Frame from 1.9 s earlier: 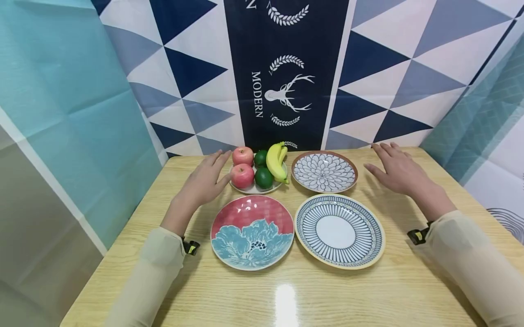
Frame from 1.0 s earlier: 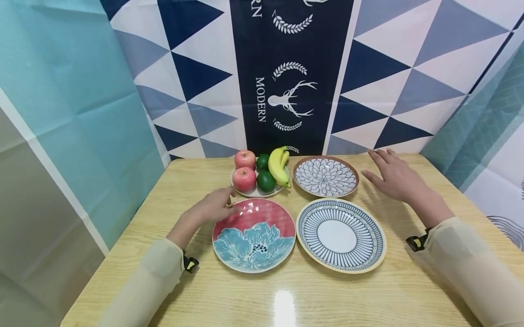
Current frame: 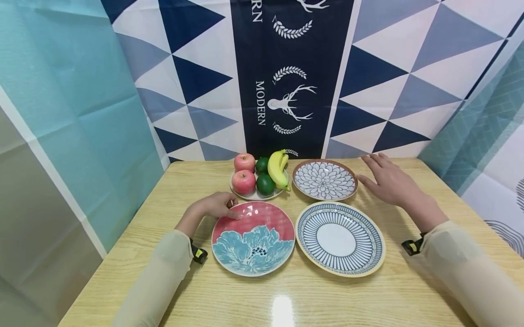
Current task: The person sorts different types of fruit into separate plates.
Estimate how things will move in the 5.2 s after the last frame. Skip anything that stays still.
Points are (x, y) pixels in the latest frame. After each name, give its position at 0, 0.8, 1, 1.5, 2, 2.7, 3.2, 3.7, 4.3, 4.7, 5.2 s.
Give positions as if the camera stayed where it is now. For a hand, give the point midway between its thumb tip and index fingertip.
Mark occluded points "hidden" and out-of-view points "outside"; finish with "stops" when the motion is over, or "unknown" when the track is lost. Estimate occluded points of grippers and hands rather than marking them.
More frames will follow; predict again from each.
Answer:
yellow banana: (276, 171) (276, 171) (276, 171) (276, 171) (277, 175) (277, 177) (276, 177) (274, 174) (255, 175) (245, 192) (245, 212)
right hand: (369, 166) (325, 151) (314, 150) (293, 153) (285, 164) (282, 166) (282, 164) (278, 164) (264, 179) (256, 201) (257, 220)

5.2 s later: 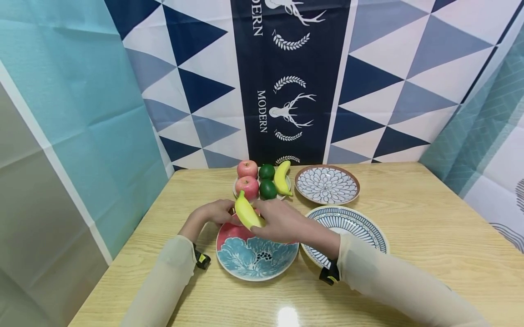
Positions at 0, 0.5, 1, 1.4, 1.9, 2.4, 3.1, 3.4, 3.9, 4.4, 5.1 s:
yellow banana: (249, 216) (246, 238) (244, 254) (244, 255) (244, 256) (244, 255) (252, 259) stops
yellow banana: (280, 178) (280, 178) (280, 178) (280, 178) (280, 178) (280, 178) (280, 178) (280, 178) (280, 178) (280, 178) (295, 191)
right hand: (260, 223) (257, 243) (250, 249) (251, 252) (253, 256) (251, 254) (266, 206) (273, 193) (276, 179) (280, 174) (285, 176)

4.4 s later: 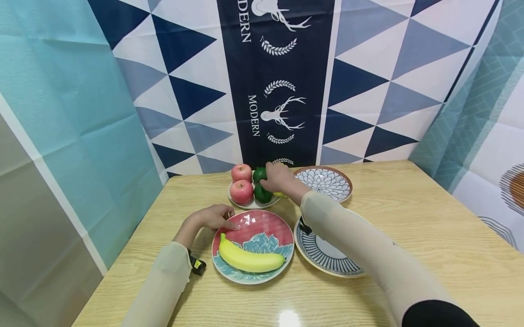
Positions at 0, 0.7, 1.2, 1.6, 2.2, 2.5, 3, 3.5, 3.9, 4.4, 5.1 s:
yellow banana: (278, 193) (278, 190) (278, 191) (278, 190) (276, 191) (276, 191) (276, 188) (272, 174) (268, 171) (266, 172) (256, 196)
right hand: (274, 176) (278, 178) (277, 178) (278, 179) (280, 181) (279, 182) (278, 178) (281, 178) (280, 179) (280, 185) (273, 212)

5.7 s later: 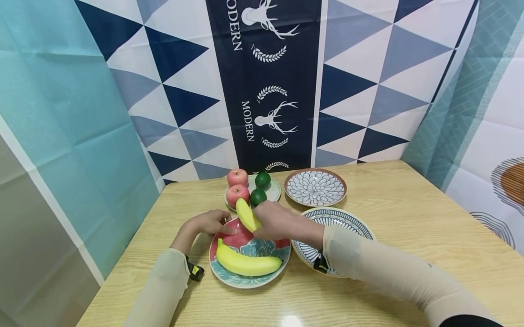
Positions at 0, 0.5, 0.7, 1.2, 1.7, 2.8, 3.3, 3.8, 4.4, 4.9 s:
yellow banana: (247, 217) (247, 230) (248, 234) (250, 240) (258, 243) stops
right hand: (266, 231) (264, 240) (265, 243) (263, 246) (257, 226) (310, 182) (328, 182) (340, 191) (350, 210) (353, 216)

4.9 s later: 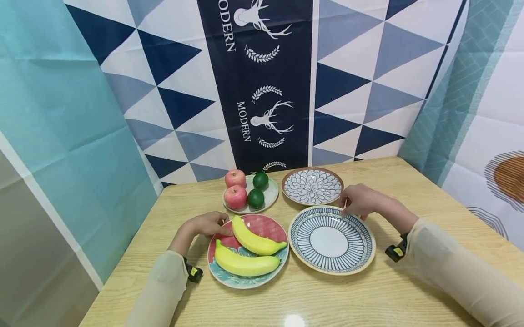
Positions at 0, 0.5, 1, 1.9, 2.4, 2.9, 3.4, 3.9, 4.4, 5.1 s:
left hand: (239, 232) (239, 232) (238, 231) (248, 205) (263, 192) (275, 189) (276, 192) (274, 196) (272, 198) (270, 199)

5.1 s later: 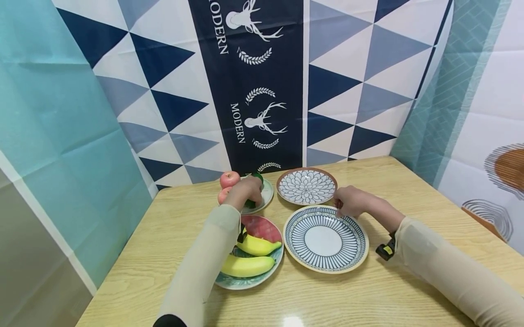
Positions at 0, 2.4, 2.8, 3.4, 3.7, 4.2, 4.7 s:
dark green avocado: (251, 203) (332, 237) (332, 239) (335, 239) (327, 236) stops
left hand: (265, 199) (352, 239) (352, 242) (359, 242) (355, 238) (341, 226) (323, 210)

